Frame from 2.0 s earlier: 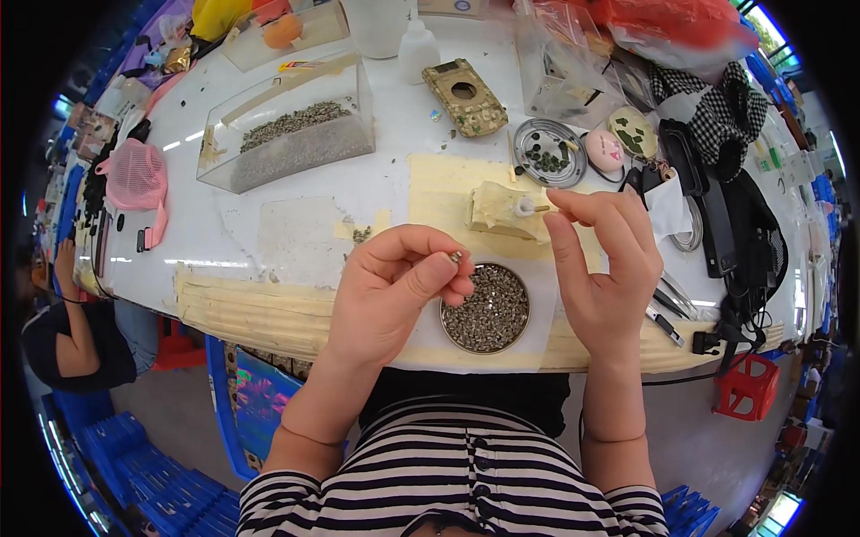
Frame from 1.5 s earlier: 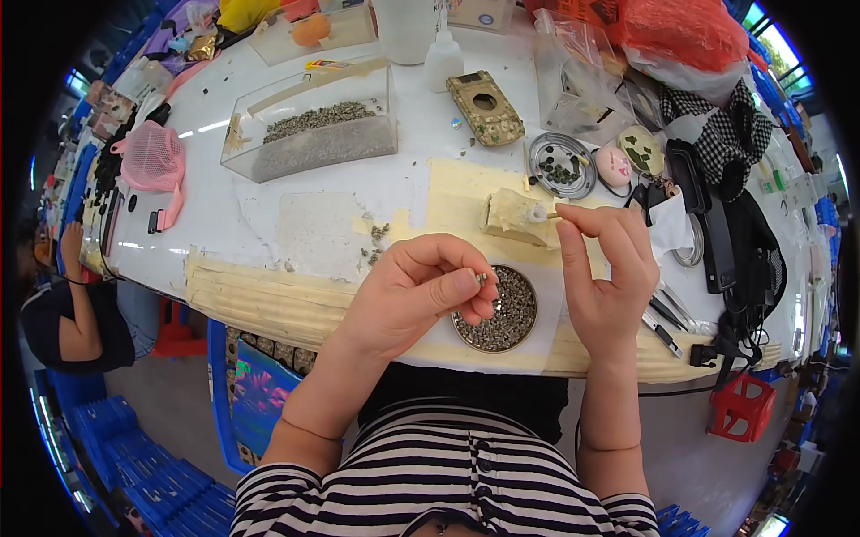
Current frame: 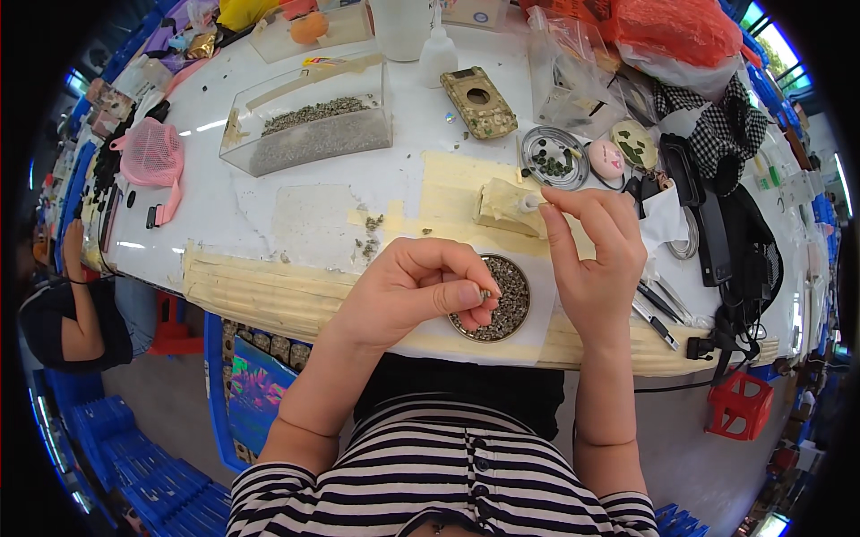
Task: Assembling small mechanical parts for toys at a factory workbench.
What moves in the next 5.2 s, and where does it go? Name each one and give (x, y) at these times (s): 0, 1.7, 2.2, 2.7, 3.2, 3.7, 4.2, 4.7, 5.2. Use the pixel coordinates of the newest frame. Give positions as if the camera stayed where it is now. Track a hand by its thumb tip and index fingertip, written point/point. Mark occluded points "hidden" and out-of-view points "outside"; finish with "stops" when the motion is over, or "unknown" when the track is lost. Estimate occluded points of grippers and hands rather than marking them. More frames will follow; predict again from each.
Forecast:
tiny camouflage toy part: hidden (497, 257) (496, 257) (492, 258) (494, 273) (499, 285) (494, 258) (505, 277) (504, 280)
thin glue applicator needle with tan handle: (540, 204) (539, 246) (539, 243) (549, 199) (540, 208) stops
right hand: (548, 212)/(551, 195) (545, 238)/(560, 238) (547, 233)/(561, 234) (560, 201)/(574, 190) (489, 286)/(489, 277) (502, 289)/(497, 281) (499, 293)/(502, 257) (507, 275)/(503, 278) (505, 274)/(508, 279)

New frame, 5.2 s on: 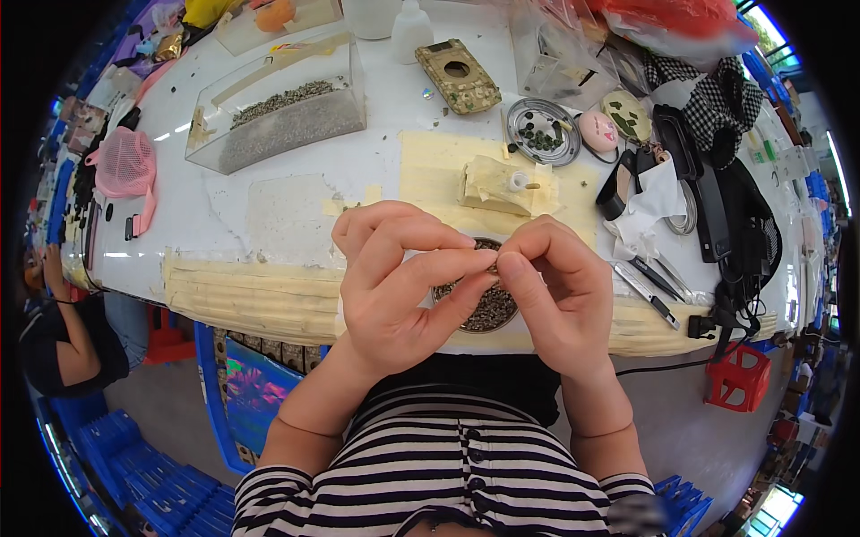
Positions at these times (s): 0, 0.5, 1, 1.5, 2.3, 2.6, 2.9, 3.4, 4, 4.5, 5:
tiny camouflage toy part: (494, 267) (479, 247) (498, 272) (480, 243) (492, 264) (492, 251) (485, 244) (492, 256) (485, 243) (490, 251) (495, 251)
left hand: (481, 277)/(484, 257) (457, 253)/(464, 241) (477, 279)/(486, 257) (463, 254)/(467, 238) (474, 276)/(481, 253) (472, 266)/(475, 246) (471, 257)/(471, 240) (474, 268)/(478, 249) (465, 257)/(467, 242) (471, 264)/(474, 248) (471, 264)/(477, 247)
right hand: (495, 261)/(499, 266) (479, 286)/(476, 253) (495, 278)/(485, 259) (481, 277)/(485, 243) (480, 277)/(487, 262) (487, 265)/(498, 240) (487, 264)/(492, 231) (487, 270)/(491, 248) (484, 266)/(486, 235) (492, 262)/(496, 240) (493, 265)/(500, 245)

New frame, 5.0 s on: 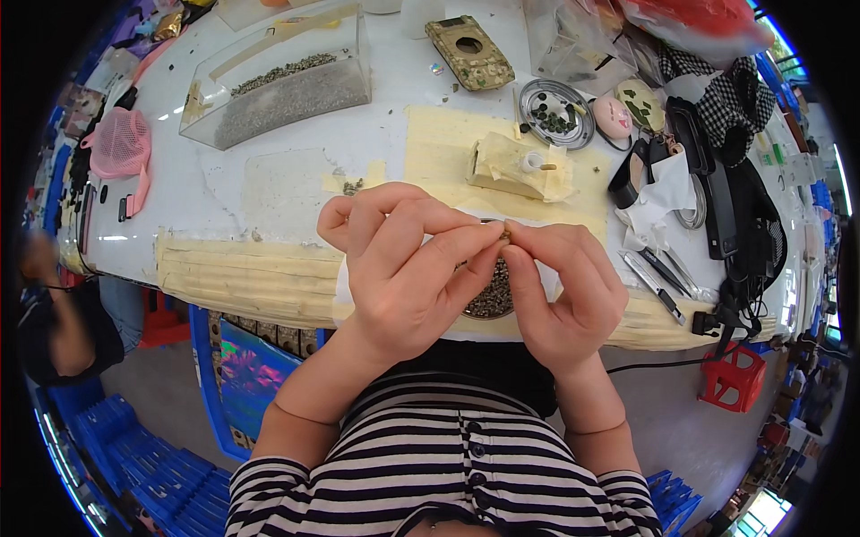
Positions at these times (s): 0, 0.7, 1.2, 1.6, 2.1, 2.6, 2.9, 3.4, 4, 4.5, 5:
right hand: (503, 248)/(512, 227) (495, 247)/(504, 223) (502, 246)/(500, 239) (489, 247)/(497, 214) (488, 255)/(500, 228) (496, 250)/(504, 224) (497, 248)/(504, 215) (494, 250)/(502, 219) (501, 247)/(503, 225) (517, 252)/(513, 240) (506, 252)/(517, 231)

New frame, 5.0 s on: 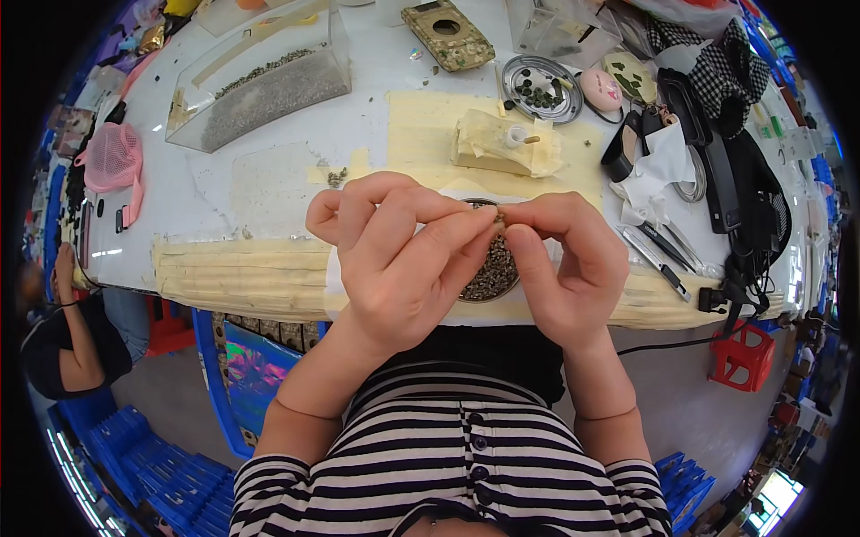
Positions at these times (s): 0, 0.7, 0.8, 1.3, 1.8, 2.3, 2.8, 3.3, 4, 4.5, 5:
tiny camouflage toy part: (500, 219) (501, 227) (501, 231) (497, 236) (499, 246) (484, 224) (489, 234) (493, 247) (493, 240) (481, 221) (480, 224)
left hand: (474, 231)/(482, 213) (479, 234)/(486, 220) (478, 237)/(487, 224) (476, 244)/(487, 230) (481, 256)/(487, 239) (471, 235)/(471, 223) (474, 246)/(478, 231) (475, 255)/(486, 238) (476, 246)/(486, 235) (464, 231)/(471, 218) (460, 234)/(469, 223)
right hand: (496, 231)/(506, 209) (506, 227)/(505, 220) (507, 229)/(504, 224) (503, 234)/(496, 233) (508, 237)/(495, 238) (502, 243)/(494, 220) (490, 238)/(500, 226) (497, 239)/(492, 241) (495, 234)/(494, 233) (498, 249)/(496, 223) (492, 244)/(492, 215)

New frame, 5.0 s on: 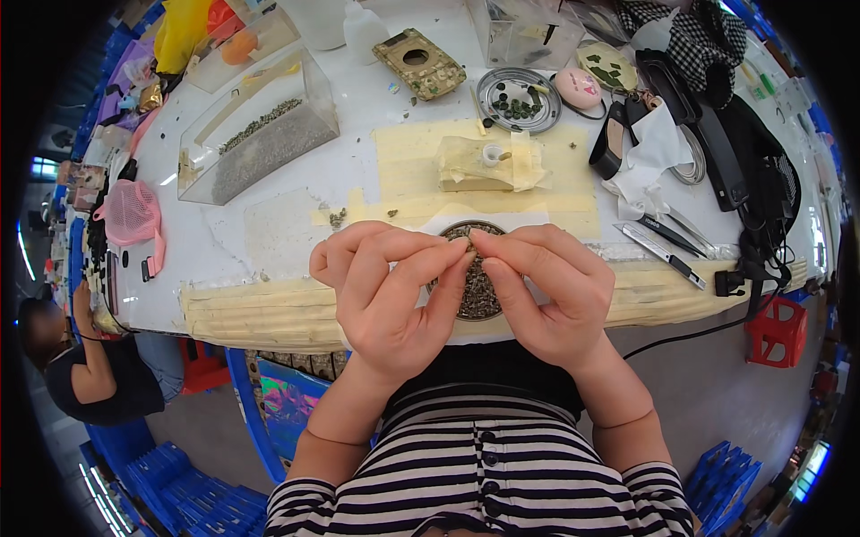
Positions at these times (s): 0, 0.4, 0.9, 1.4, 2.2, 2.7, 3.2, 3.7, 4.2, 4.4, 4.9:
left hand: (456, 257)/(458, 247) (458, 262)/(463, 253) (450, 255)/(450, 246) (464, 263)/(464, 249) (457, 262)/(458, 245) (461, 264)/(460, 247) (462, 265)/(464, 255) (455, 263)/(455, 247) (464, 268)/(461, 250) (468, 272)/(463, 250) (462, 265)/(463, 254)
right hand: (485, 263)/(478, 237) (481, 266)/(478, 243) (475, 278)/(466, 250) (484, 265)/(481, 240) (475, 281)/(468, 256) (480, 265)/(482, 238) (480, 266)/(486, 247) (467, 289)/(468, 262) (472, 278)/(481, 256) (469, 286)/(478, 264) (482, 265)/(490, 245)

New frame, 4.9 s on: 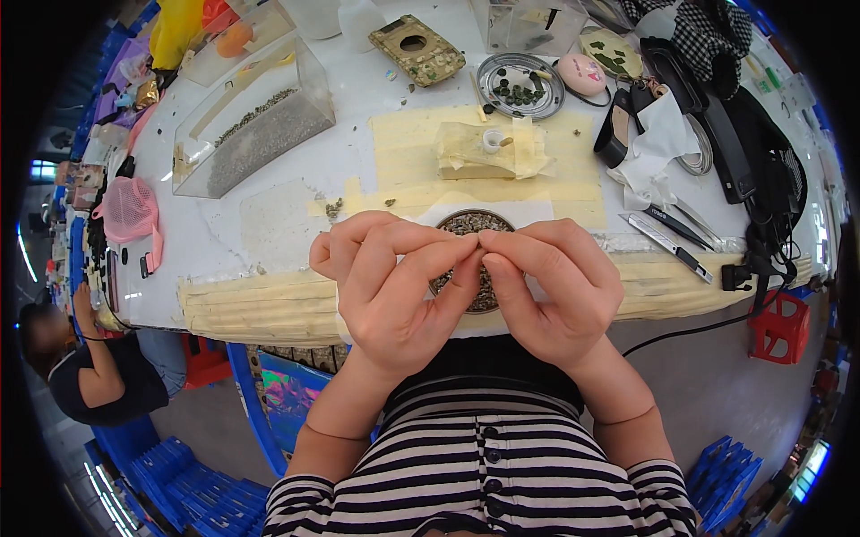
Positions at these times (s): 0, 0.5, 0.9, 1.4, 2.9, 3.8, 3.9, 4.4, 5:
tiny camouflage toy part: (480, 244) (487, 251) (477, 240) (481, 243) (473, 242) (478, 245) (478, 245) (473, 244) (455, 254)
left hand: (462, 255)/(463, 243) (465, 259)/(471, 248) (460, 252)/(460, 240) (464, 255)/(463, 242) (454, 253)/(457, 242) (459, 253)/(459, 244) (460, 252)/(459, 244) (457, 251)/(461, 241) (444, 267)/(442, 256)
right hand: (483, 254)/(491, 234) (477, 262)/(490, 243) (481, 265)/(488, 238) (476, 263)/(490, 234) (478, 262)/(485, 234) (475, 264)/(484, 233) (473, 266)/(482, 235) (480, 274)/(486, 244) (512, 245)/(516, 225)

